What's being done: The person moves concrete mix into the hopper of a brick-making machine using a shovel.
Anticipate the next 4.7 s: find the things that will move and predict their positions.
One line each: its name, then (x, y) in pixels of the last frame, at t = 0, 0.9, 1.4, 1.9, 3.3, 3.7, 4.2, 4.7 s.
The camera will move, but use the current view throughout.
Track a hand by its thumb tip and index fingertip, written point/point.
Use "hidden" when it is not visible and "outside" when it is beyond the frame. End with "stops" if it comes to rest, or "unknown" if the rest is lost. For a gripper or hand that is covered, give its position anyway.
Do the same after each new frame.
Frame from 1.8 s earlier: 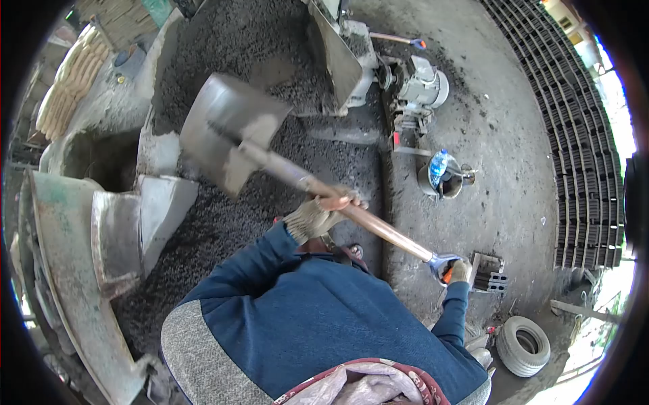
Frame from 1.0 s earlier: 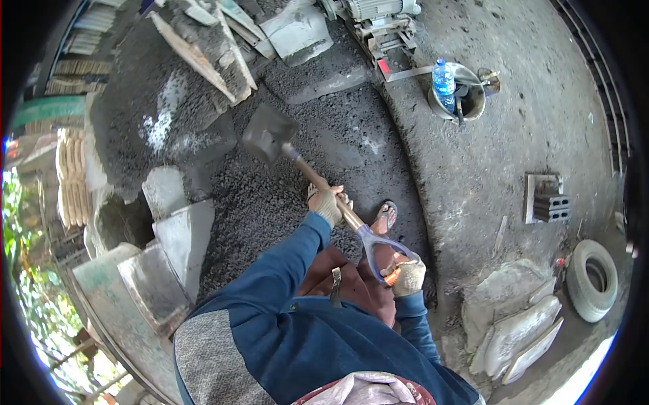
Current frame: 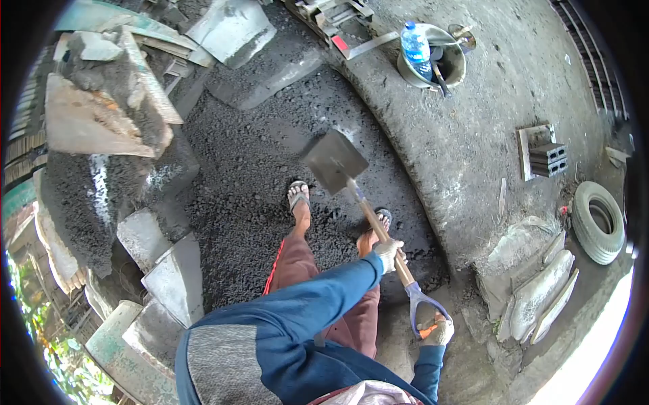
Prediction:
shovel with wooden shaft and blue grip: (369, 215) (392, 244) (272, 197) (263, 164) (230, 299) (323, 247) (239, 230) (249, 173)
left hand: (402, 242)/(399, 243) (421, 262)/(419, 261) (285, 217)/(292, 227) (275, 193)/(279, 204) (317, 321)/(316, 317) (347, 252)/(345, 253) (248, 254)/(255, 267) (262, 219)/(261, 227)
right hand: (436, 313)/(437, 310) (461, 313)/(464, 311) (304, 255)/(306, 252) (308, 207)/(310, 201) (424, 272)/(422, 271) (400, 319)/(402, 313) (257, 289)/(263, 289) (298, 209)/(300, 204)

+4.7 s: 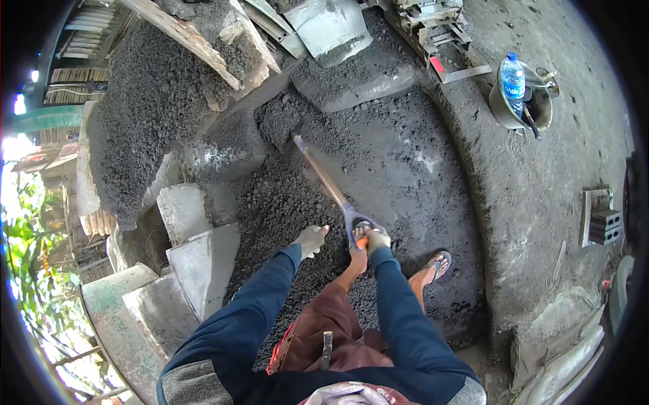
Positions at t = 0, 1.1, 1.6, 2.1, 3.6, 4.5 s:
shovel with wooden shaft and blue grip: (322, 174) (309, 281) (323, 343) (390, 391) (416, 376) (357, 360)
left hand: (326, 226)/(320, 236) (391, 336)/(391, 339) (299, 317)/(309, 320) (377, 385)/(385, 384) outside/(511, 401) outside/(454, 399)
right hand: (366, 227)/(369, 222) (497, 305)/(494, 302) (457, 290)/(458, 287) (385, 342)/(377, 324) (393, 354)/(401, 355) (333, 351)/(335, 348)

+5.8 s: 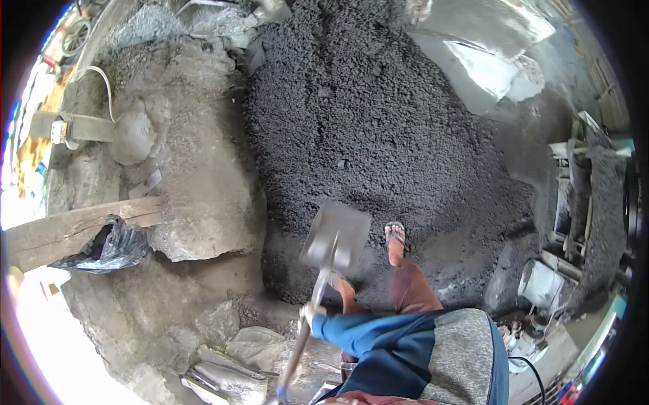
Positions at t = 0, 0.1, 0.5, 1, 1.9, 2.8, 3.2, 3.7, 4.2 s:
shovel with wooden shaft and blue grip: (316, 297) (330, 262) (398, 250) (611, 238) (449, 347) (493, 343) (471, 368) (428, 367) (438, 368)
left hand: (262, 351)/(271, 353) (268, 327)/(276, 327) (302, 321)/(313, 331) (500, 311)/(479, 289) (288, 360)/(278, 347) outside/(524, 375) outside/(495, 400) (438, 369)/(443, 342) (357, 290)/(354, 277)
right hand: (309, 296)/(308, 299) (341, 231)/(337, 238) (403, 222)/(406, 225) (623, 199)/(624, 200) (438, 333)/(437, 330) (485, 301)/(481, 300) (474, 323)/(468, 326) (439, 382)/(451, 350) (449, 369)/(473, 348)

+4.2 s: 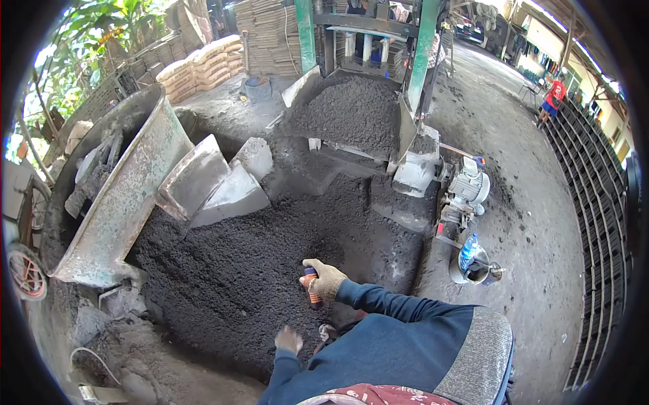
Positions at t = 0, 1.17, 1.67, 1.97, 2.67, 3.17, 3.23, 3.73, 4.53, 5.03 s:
shovel with wooden shaft and blue grip: (312, 289) (338, 277) (332, 281) (332, 274) (367, 258) (335, 247) (328, 245) (310, 245) (314, 248) (357, 200)
left hand: (298, 334)/(292, 333) (310, 338)/(305, 339) (326, 318)/(320, 323) (322, 270)/(329, 275) (306, 262)/(316, 267) (287, 238)/(295, 243) (284, 234)/(292, 240) (274, 225)/(280, 232) (297, 222)/(300, 230) (372, 197)/(369, 203)
right hand: (304, 281)/(308, 263) (329, 272)/(332, 259) (328, 278)/(324, 268) (351, 277)/(337, 263) (448, 220)/(444, 218) (414, 245)/(415, 250) (410, 248)/(410, 252) (390, 269)/(391, 271) (394, 299)/(397, 303) (391, 336)/(386, 340)

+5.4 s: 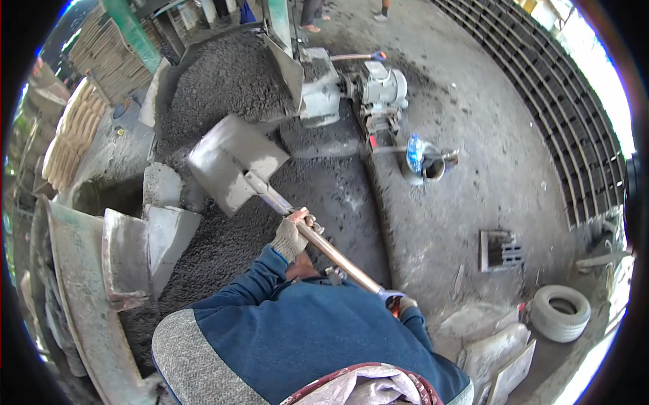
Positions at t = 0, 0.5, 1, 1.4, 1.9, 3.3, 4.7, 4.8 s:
shovel with wooden shaft and blue grip: (289, 213) (288, 262) (265, 201) (250, 158) (292, 169) (294, 170) (326, 243) (339, 261)
left hand: (303, 208)/(303, 214) (264, 242)/(268, 249) (259, 191)/(260, 196) (245, 150)/(248, 155) (289, 175)/(292, 181) (293, 178)/(290, 184) (347, 245)/(349, 250) (341, 246)/(344, 252)
right hand: (391, 306)/(391, 303) (403, 271)/(401, 273) (359, 225)/(357, 229) (267, 153)/(266, 156) (322, 192)/(327, 192) (301, 192)/(307, 195) (411, 310)/(410, 310) (421, 321)/(422, 321)

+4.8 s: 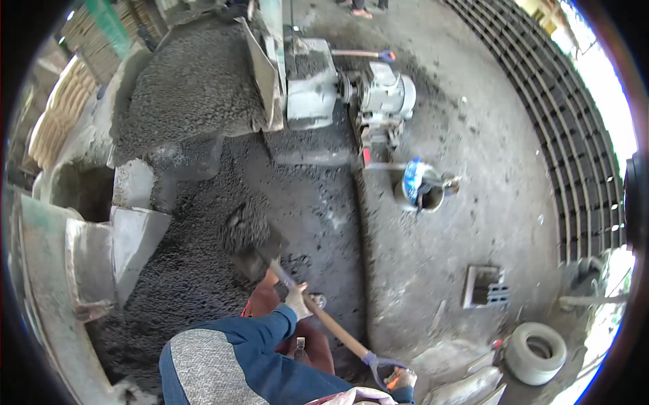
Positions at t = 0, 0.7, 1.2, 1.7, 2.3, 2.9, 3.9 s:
shovel with wooden shaft and blue grip: (307, 302) (295, 267) (296, 249) (357, 313) (370, 347) (363, 273) (348, 276)
left hand: (311, 288)/(313, 296) (292, 255)/(294, 257) (192, 77)/(180, 71) (269, 190)/(268, 187) outside (203, 241)/(208, 247) (249, 342)/(256, 343)
right hand: (389, 372)/(390, 371) (437, 324)/(442, 321) (333, 297)/(346, 289) (362, 347)/(372, 343) (383, 359)/(390, 357) (406, 286)/(409, 288) (344, 248)/(349, 245)

